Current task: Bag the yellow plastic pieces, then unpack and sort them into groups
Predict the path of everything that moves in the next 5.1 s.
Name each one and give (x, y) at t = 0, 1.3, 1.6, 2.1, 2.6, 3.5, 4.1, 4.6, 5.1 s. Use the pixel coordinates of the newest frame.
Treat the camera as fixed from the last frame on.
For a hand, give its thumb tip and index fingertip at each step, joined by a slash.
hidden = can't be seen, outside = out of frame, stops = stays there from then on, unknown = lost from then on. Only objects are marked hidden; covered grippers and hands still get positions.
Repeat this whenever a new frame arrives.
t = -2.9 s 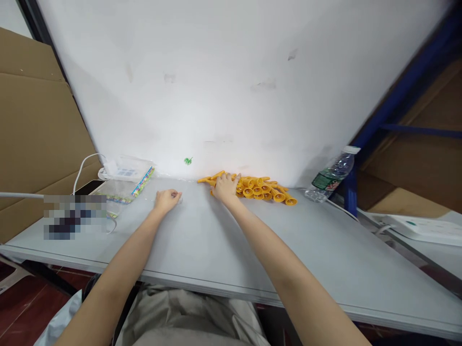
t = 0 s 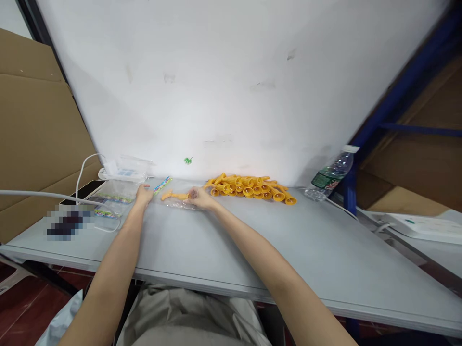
yellow plastic horn piece: (177, 196) (172, 197) (172, 198) (168, 200) (170, 202) (166, 198) (168, 202) stops
yellow plastic horn piece: hidden hidden hidden hidden hidden (219, 179) (192, 193) (180, 196) (181, 192)
left hand: (154, 193)/(151, 186) (160, 193)/(158, 188) (160, 195)/(157, 189) (153, 189)/(153, 182) (167, 192)/(168, 188) (162, 189)/(162, 186) (166, 192)/(167, 188) (171, 194)/(172, 189) (169, 194)/(170, 188)
right hand: (184, 203)/(188, 196) (182, 204)/(184, 196) (181, 205)/(182, 198) (179, 206)/(177, 198) (195, 191)/(192, 192) (225, 185)/(224, 181) (202, 199)/(200, 193) (186, 201)/(186, 194) (185, 196)/(185, 188)

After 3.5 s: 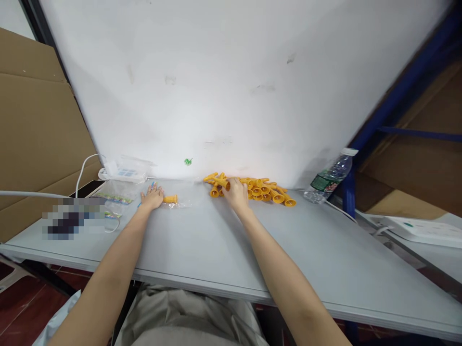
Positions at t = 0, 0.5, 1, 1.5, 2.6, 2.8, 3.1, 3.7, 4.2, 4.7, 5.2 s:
yellow plastic horn piece: (219, 181) (192, 194) (180, 197) (181, 193) (176, 193) stops
yellow plastic horn piece: hidden hidden hidden hidden hidden hidden hidden (214, 193) (212, 177) (211, 180) (199, 199)
left hand: (162, 190)/(162, 187) (166, 193)/(166, 189) (171, 194)/(172, 190) (169, 195)/(170, 189) (169, 184)/(171, 190) unknown
right hand: (225, 186)/(224, 182) (201, 200)/(200, 194) (186, 202)/(186, 195) (184, 197)/(185, 189) (178, 205)/(180, 203) (175, 206)/(176, 204) (195, 191)/(191, 193) (219, 192)/(210, 191) (212, 176)/(212, 174) (201, 179)/(202, 175) (202, 200)/(197, 198)

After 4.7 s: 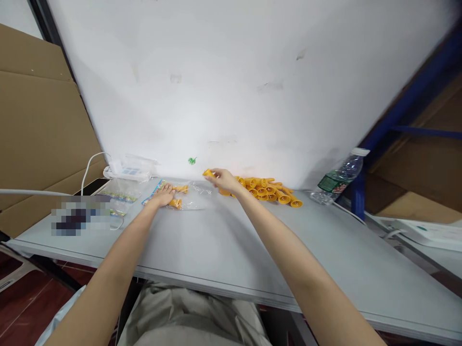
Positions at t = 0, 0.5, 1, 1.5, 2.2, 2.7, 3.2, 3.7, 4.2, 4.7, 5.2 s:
yellow plastic horn piece: (216, 180) (203, 199) (206, 195) (203, 194) (203, 193) (193, 192) (190, 192) (187, 189) stops
yellow plastic horn piece: hidden hidden hidden hidden hidden hidden hidden hidden (226, 178) (219, 178) (201, 197)
left hand: (173, 190)/(172, 185) (175, 191)/(173, 186) (176, 191)/(177, 188) (179, 193)/(181, 192) (179, 192)/(181, 193) (172, 191)/(173, 185) stops
right hand: (206, 178)/(206, 174) (207, 200)/(202, 197) (216, 200)/(214, 201) (214, 200)/(213, 200) (214, 199)/(212, 200) (204, 199)/(201, 190) (201, 199)/(198, 191) (219, 182)/(214, 178) (231, 176)/(232, 174) (211, 174)/(214, 170) (208, 201)/(204, 203)

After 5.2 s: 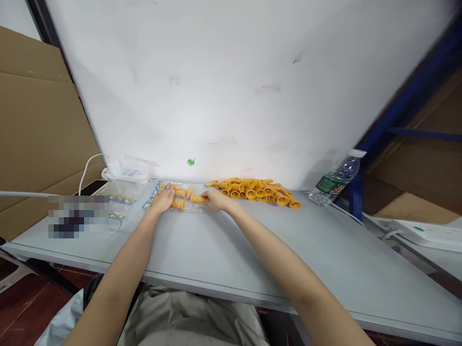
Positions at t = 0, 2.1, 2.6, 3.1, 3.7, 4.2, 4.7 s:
yellow plastic horn piece: (200, 199) (182, 207) (181, 207) (179, 206) (180, 202) hidden hidden
left hand: (173, 190)/(174, 185) (163, 189)/(165, 185) (163, 191)/(168, 188) unknown
right hand: (207, 203)/(203, 205) (188, 211)/(188, 208) (186, 211)/(187, 211) (183, 213)/(184, 213) (182, 204)/(182, 205) (197, 197)/(193, 195) (222, 188)/(224, 182)

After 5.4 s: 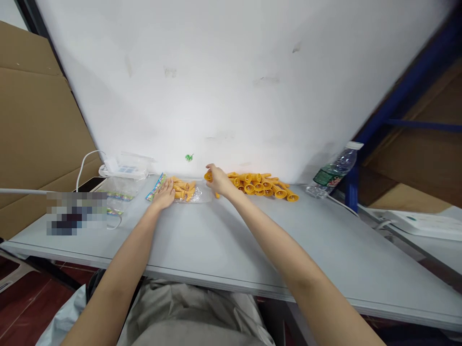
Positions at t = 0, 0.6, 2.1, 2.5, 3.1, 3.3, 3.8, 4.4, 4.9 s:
clear plastic bag with colorful header: (180, 190) (181, 189) (183, 191) (183, 191) (185, 191) (184, 191) (181, 191) (182, 194) (186, 197)
yellow plastic horn piece: (212, 183) (206, 194) (193, 193) (189, 193) (190, 194) (188, 194) hidden hidden hidden
left hand: (173, 189)/(172, 180) (173, 189)/(172, 180) (167, 182)/(168, 177) (168, 181)/(170, 180) (174, 185)/(170, 181) (167, 180)/(171, 182) (168, 185)/(165, 181) stops
right hand: (210, 181)/(205, 169) (215, 194)/(211, 196) (202, 193)/(204, 197) (192, 194)/(194, 196) (201, 192)/(199, 190) (196, 194)/(196, 190) (190, 193)/(194, 189) (205, 188)/(205, 190) (213, 185)/(218, 185)

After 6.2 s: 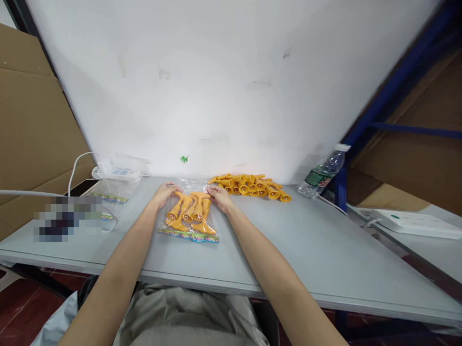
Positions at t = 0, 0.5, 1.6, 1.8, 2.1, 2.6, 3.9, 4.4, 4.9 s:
clear plastic bag with colorful header: (191, 211) (193, 215) (190, 215) (189, 215) (190, 216) (193, 214) (298, 187) (292, 197) (296, 197)
left hand: (179, 185)/(176, 185) (177, 189)/(174, 189) (169, 190)/(174, 194) (170, 188)/(175, 192) (172, 186)/(177, 190) (171, 182)/(178, 181) (165, 187)/(167, 182) stops
right hand: (204, 188)/(207, 190) (206, 192)/(208, 190) (201, 192)/(210, 198) (198, 200)/(202, 192) (195, 199)/(198, 197) (194, 196)/(196, 196) (297, 189)/(304, 193) (293, 193)/(295, 195) (299, 194)/(318, 195)

